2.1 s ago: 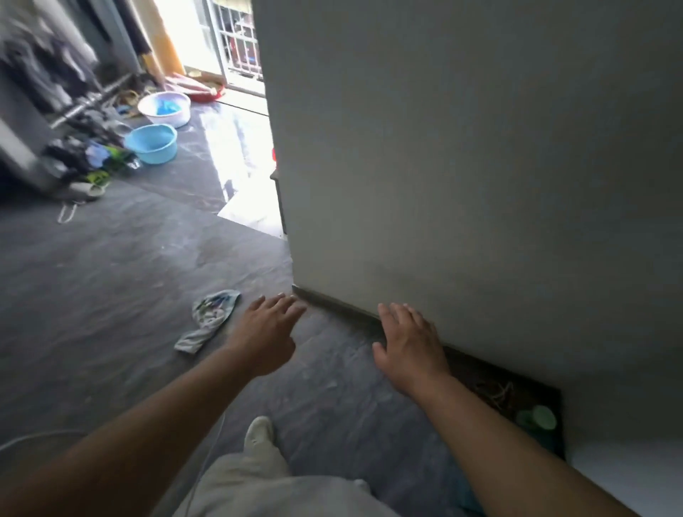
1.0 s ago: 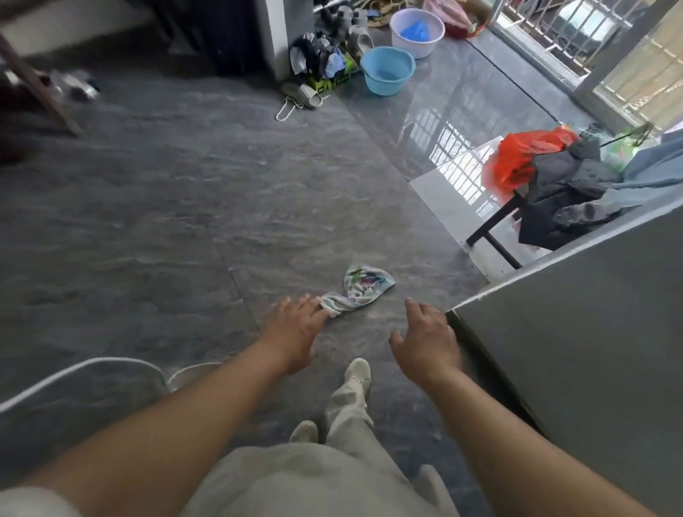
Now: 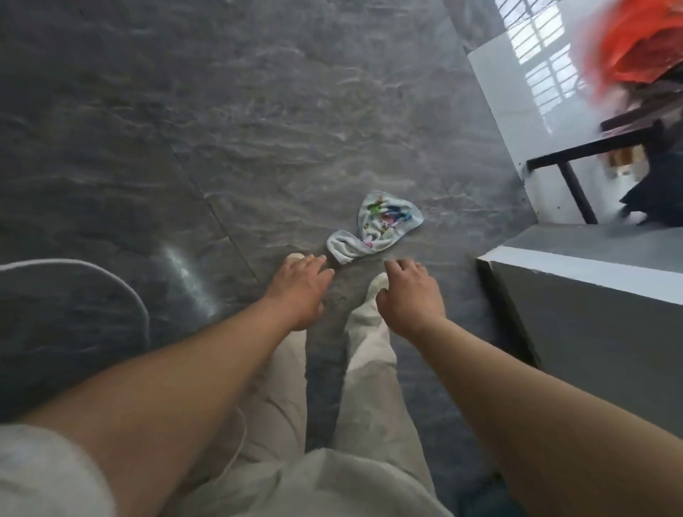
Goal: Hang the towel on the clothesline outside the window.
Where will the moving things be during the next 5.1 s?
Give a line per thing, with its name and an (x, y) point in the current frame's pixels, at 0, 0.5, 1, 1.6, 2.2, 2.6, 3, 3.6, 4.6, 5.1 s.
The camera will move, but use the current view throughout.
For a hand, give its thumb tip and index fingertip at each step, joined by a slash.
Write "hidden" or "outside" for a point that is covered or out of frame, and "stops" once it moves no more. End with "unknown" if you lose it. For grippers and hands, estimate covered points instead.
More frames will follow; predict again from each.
light blue cartoon-print towel: (379, 225) (379, 225) (381, 225) (380, 224) (380, 223) (374, 214) (411, 186) (551, 1) outside hidden
left hand: (326, 298)/(332, 265) (336, 270)/(337, 254) (338, 278)/(343, 259) (335, 270)/(343, 249) (332, 273)/(347, 257) (346, 252)/(361, 225) (397, 189)/(409, 175) unknown
right hand: (386, 288)/(386, 269) (362, 258)/(365, 248) (353, 262)/(356, 252) (360, 254)/(361, 249) (356, 251)/(353, 249) (381, 234)/(380, 228) (440, 189)/(446, 177) unknown

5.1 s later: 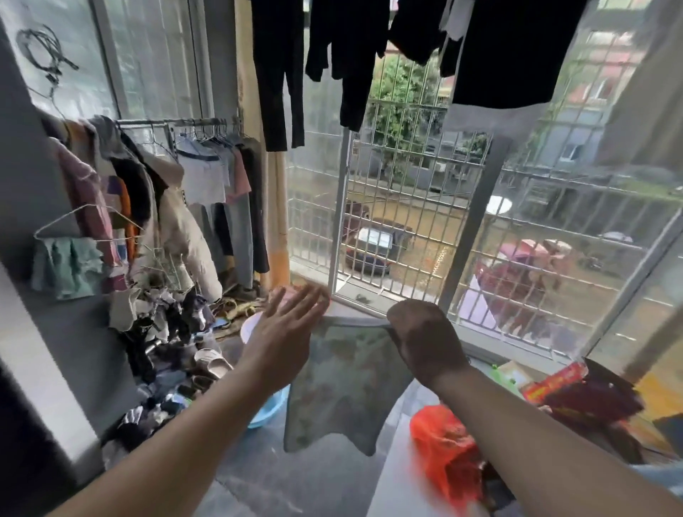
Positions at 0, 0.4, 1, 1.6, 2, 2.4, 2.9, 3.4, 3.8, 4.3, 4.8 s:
light blue cartoon-print towel: (344, 384) (366, 319) (382, 244) (390, 209) (406, 195) (398, 181) (398, 166) (412, 158) (422, 155) (427, 148) (432, 148)
left hand: (302, 330)/(326, 295) (335, 285)/(353, 261) (358, 222)/(369, 209) (377, 188)/(383, 181) (387, 174)/(393, 166) (384, 161)/(389, 153) (386, 147)/(390, 142) (402, 136)/(406, 129) (412, 134)/(415, 128) (421, 127)/(424, 121) (425, 125)/(428, 121)
right hand: (397, 330)/(396, 326) (403, 284)/(400, 271) (408, 226)/(407, 224) (418, 193)/(417, 192) (428, 177)/(426, 178) (419, 163)/(419, 163) (418, 148)/(420, 148) (431, 140)/(432, 138) (439, 136)/(440, 136) (446, 128)/(449, 129) (450, 126)/(452, 129)

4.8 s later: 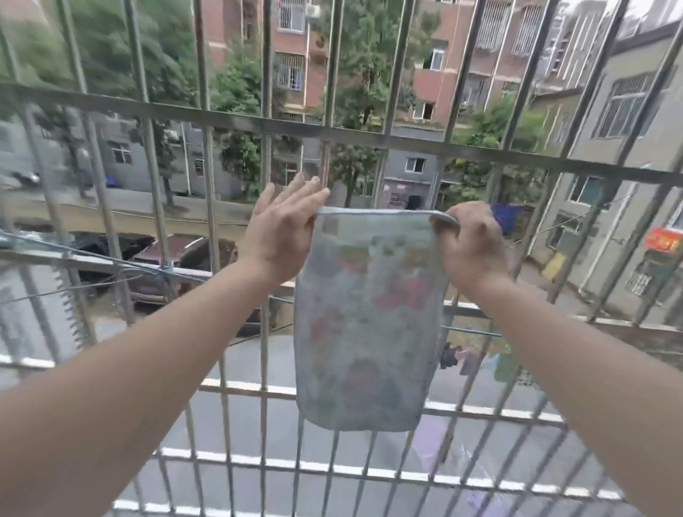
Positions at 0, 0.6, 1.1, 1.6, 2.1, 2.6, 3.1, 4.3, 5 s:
light blue cartoon-print towel: (368, 320) (369, 328) (365, 363) (365, 395) (355, 406) (368, 397) (350, 389) (353, 404) (351, 400)
left hand: (313, 211)/(323, 188) (304, 271)/(317, 251) (328, 306)/(326, 280) (326, 324)/(320, 334) (317, 314)/(311, 325) (328, 332)/(319, 338) (327, 317)/(319, 325) (317, 320)/(316, 324) (316, 322)/(304, 340)
right hand: (439, 217)/(443, 225) (411, 264)/(415, 283) (402, 294)/(411, 307) (405, 325)/(405, 326) (393, 318)/(394, 305) (391, 326)/(393, 332) (400, 337)/(398, 346) (393, 339)/(391, 344) (388, 333)/(403, 360)

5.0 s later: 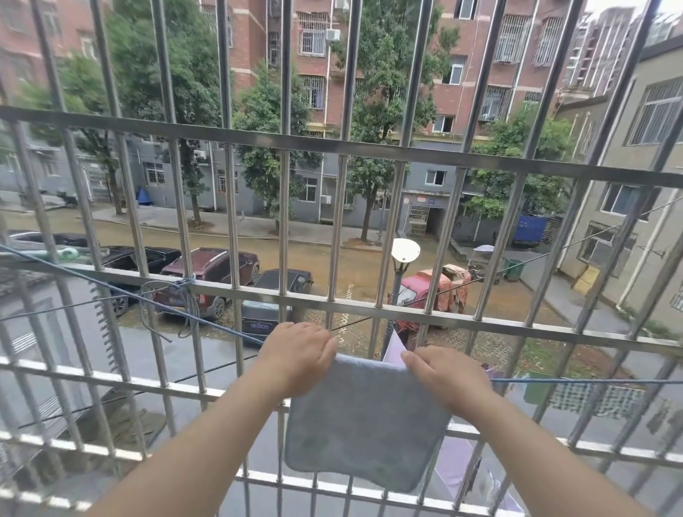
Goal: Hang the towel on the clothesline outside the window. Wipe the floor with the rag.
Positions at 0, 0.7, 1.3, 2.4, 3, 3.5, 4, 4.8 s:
light blue cartoon-print towel: (366, 421) (356, 409) (314, 425) outside hidden hidden hidden hidden
left hand: (332, 337)/(320, 356) (334, 337)/(334, 335) (322, 405)/(327, 368) outside unknown
right hand: (407, 349)/(423, 378) (419, 354)/(418, 369) (348, 429)/(358, 378) outside unknown

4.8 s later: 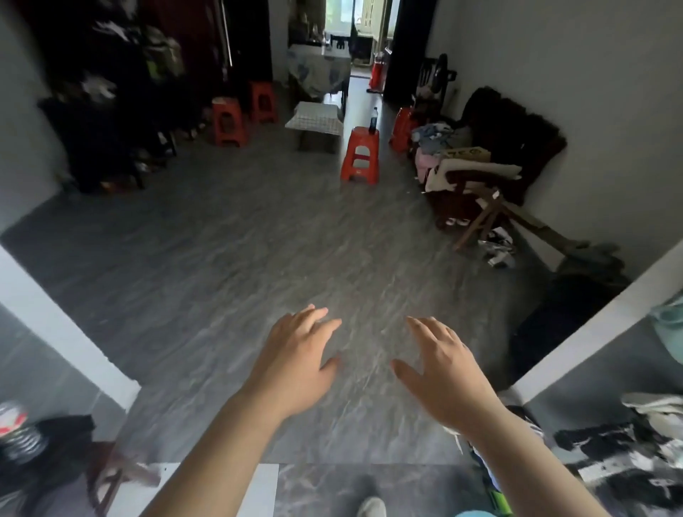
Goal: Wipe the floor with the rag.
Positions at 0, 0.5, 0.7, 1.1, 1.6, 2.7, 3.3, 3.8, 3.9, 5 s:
left hand: (336, 362)/(334, 326) (364, 228)/(361, 206) (356, 206)/(353, 189) (346, 160)/(344, 152) (388, 146)/(392, 137) (457, 137)/(466, 133) (501, 153)/(508, 151) (513, 170)/(522, 171) (514, 175)/(522, 176) (509, 211)/(520, 211)
right hand: (392, 358)/(408, 317) (405, 224)/(413, 202) (392, 200)/(400, 182) (378, 158)/(388, 147) (411, 154)/(423, 148) (467, 140)/(480, 141) (516, 160)/(526, 163) (530, 178)/(537, 184) (531, 186)/(539, 189) (530, 225)/(537, 220)

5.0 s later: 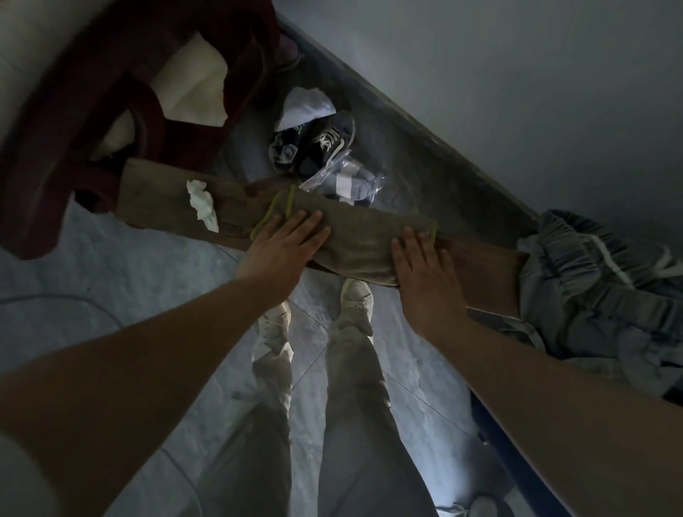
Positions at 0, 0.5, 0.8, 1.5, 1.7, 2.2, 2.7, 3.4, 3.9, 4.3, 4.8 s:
olive rag with yellow trim: (354, 237) (347, 250) (290, 279) outside outside outside outside outside outside outside outside
left hand: (300, 259)/(324, 225) (300, 274)/(321, 229) (244, 317)/(261, 266) outside outside outside outside outside outside outside outside
right hand: (397, 289)/(400, 237) (362, 279)/(375, 222) (286, 318)/(315, 245) outside outside outside outside outside outside outside (96, 512)/(99, 513)

